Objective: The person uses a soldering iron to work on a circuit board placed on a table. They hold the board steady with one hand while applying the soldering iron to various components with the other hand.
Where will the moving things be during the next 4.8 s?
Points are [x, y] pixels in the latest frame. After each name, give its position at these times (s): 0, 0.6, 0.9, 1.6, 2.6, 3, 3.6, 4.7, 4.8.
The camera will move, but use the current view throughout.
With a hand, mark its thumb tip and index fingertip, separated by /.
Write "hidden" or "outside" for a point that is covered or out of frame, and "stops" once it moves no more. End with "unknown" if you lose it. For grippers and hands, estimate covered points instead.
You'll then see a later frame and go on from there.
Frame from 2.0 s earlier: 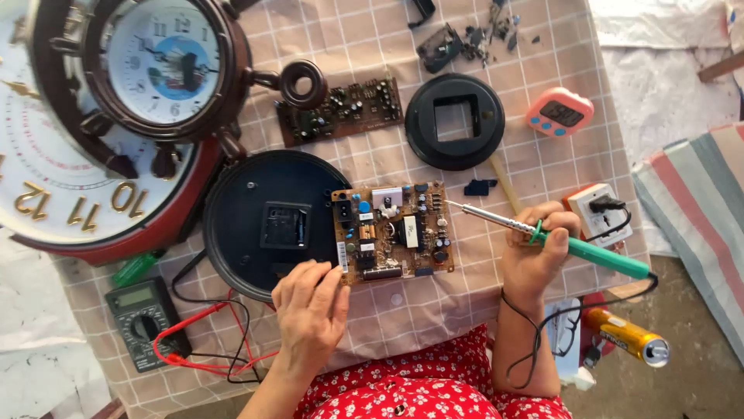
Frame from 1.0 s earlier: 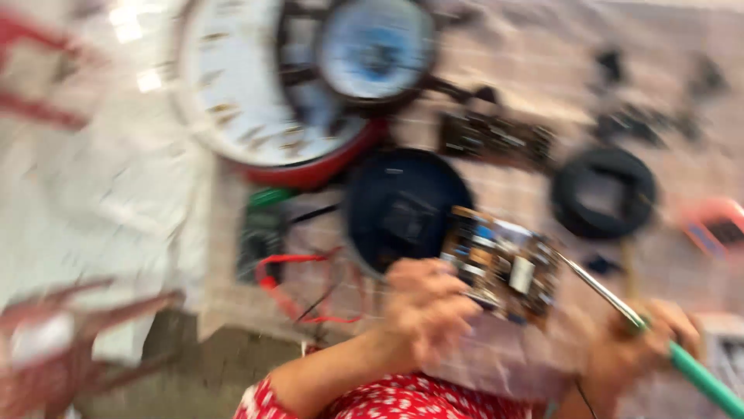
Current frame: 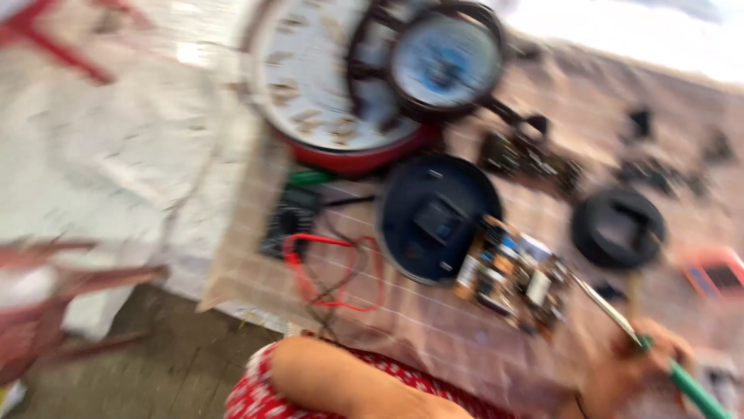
green-handled soldering iron: [661, 358] [667, 359] [664, 359] [666, 367] [666, 366] [665, 367] [666, 366] [678, 380] [681, 382]
left hand: outside [466, 317]/[479, 303] [464, 316]/[472, 298] [460, 312]/[469, 296] stops
right hand: [668, 341]/[663, 351] [669, 342]/[656, 347] [666, 344]/[654, 347] [671, 351]/[657, 353] [671, 350]/[654, 353] [671, 351]/[655, 354] [672, 352]/[654, 353] [685, 365]/[667, 365] [689, 367]/[670, 367]

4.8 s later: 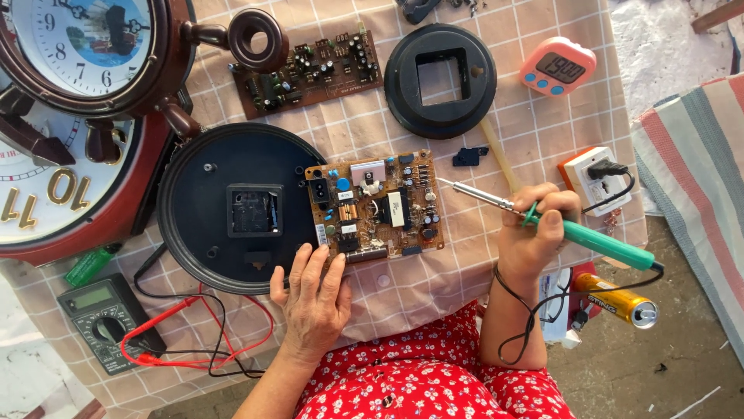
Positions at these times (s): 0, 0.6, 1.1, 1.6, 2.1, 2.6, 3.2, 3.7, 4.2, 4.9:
green-handled soldering iron: [552, 225] [536, 220] [535, 221] [533, 222] [533, 222] [535, 224] [545, 225] [533, 222] stops
right hand: [552, 208]/[540, 212] [533, 205]/[526, 211] [532, 207]/[525, 212] [530, 208]/[523, 213] [530, 208]/[524, 213] [532, 208]/[526, 213] [545, 211]/[535, 215] [532, 208]/[525, 213] stops

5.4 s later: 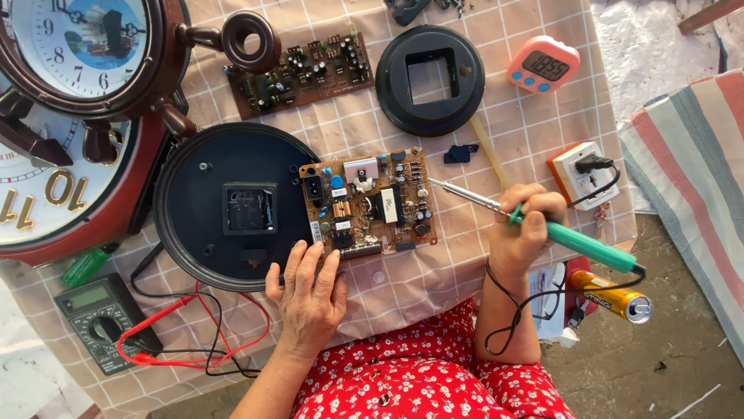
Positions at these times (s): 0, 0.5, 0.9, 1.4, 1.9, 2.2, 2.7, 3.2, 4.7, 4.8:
green-handled soldering iron: [536, 223] [524, 223] [517, 224] [514, 222] [516, 222] [516, 220] [516, 221] [516, 221] [529, 219] [530, 220]
right hand: [533, 211]/[527, 214] [520, 211]/[514, 213] [513, 212]/[507, 212] [509, 213]/[505, 212] [513, 211]/[506, 207] [511, 209]/[505, 208] [511, 209]/[505, 211] [511, 208]/[505, 210] [525, 207]/[518, 213] [528, 207]/[519, 213]

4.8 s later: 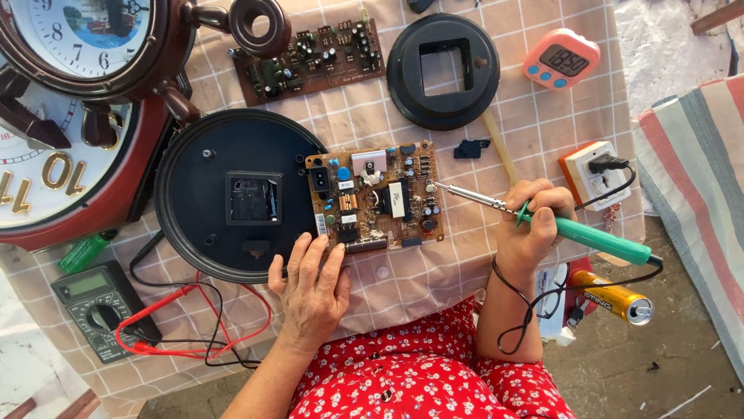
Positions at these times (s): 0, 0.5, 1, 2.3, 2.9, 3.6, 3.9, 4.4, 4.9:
right hand: [543, 207]/[532, 212] [545, 205]/[531, 210] [544, 205]/[530, 211] [540, 212]/[532, 216] [543, 214]/[533, 218] [565, 216]/[549, 221] [560, 213]/[545, 218] [551, 217]/[539, 218] [549, 217]/[534, 220]

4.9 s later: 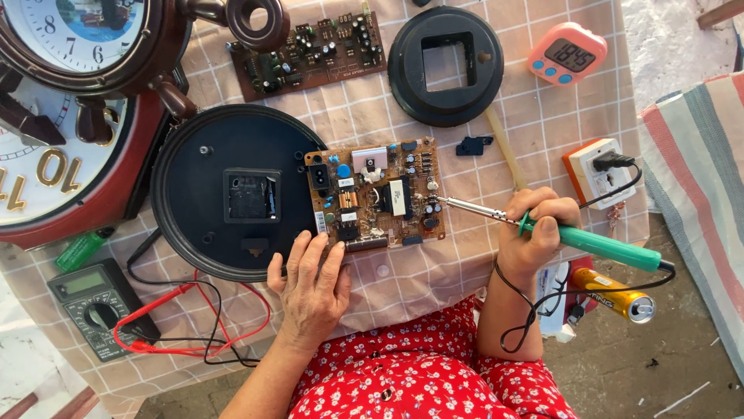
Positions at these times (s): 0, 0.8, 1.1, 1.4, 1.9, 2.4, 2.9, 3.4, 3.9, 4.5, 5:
green-handled soldering iron: [546, 229] [557, 230] [564, 231] [559, 230] [556, 230] [556, 224] [548, 257] [542, 273] [524, 286] [515, 293] [509, 287]
right hand: [553, 218]/[537, 220] [564, 216]/[549, 220] [575, 220]/[561, 222] [568, 216]/[554, 221] [563, 216]/[548, 221] [570, 213]/[549, 211] [545, 257]/[534, 243] [540, 275]/[531, 266] [505, 289]/[505, 278] [490, 290]/[490, 284] [483, 279]/[486, 274]

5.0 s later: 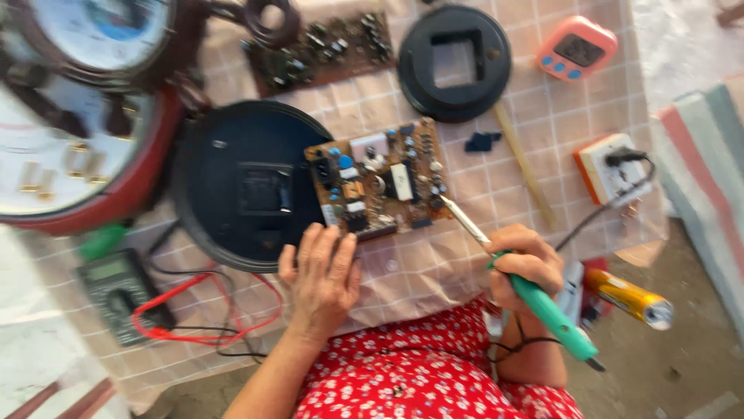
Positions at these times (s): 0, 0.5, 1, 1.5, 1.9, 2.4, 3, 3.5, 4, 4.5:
green-handled soldering iron: [517, 280] [542, 256] [544, 220] [547, 210] [559, 205] [547, 196] [563, 224] [565, 237] [542, 250] [520, 249]
tan circuit board with white transformer and blue capacitors: [378, 182] [392, 198] [377, 187] [378, 177] [376, 173] [365, 166] [383, 171] stops
left hand: [361, 262]/[353, 236] [366, 274]/[366, 252] [359, 256]/[357, 237] [363, 249]/[359, 225] [362, 244]/[357, 223] [358, 247]/[351, 223] [363, 246]/[361, 226] stops
right hand: [490, 273]/[494, 268] [533, 242]/[535, 245] [542, 204]/[534, 209] [544, 189]/[538, 195] [560, 188]/[552, 195] [547, 185]/[540, 191] [571, 217]/[558, 218] [563, 228]/[556, 229] [536, 247]/[533, 241] [513, 255]/[510, 244]

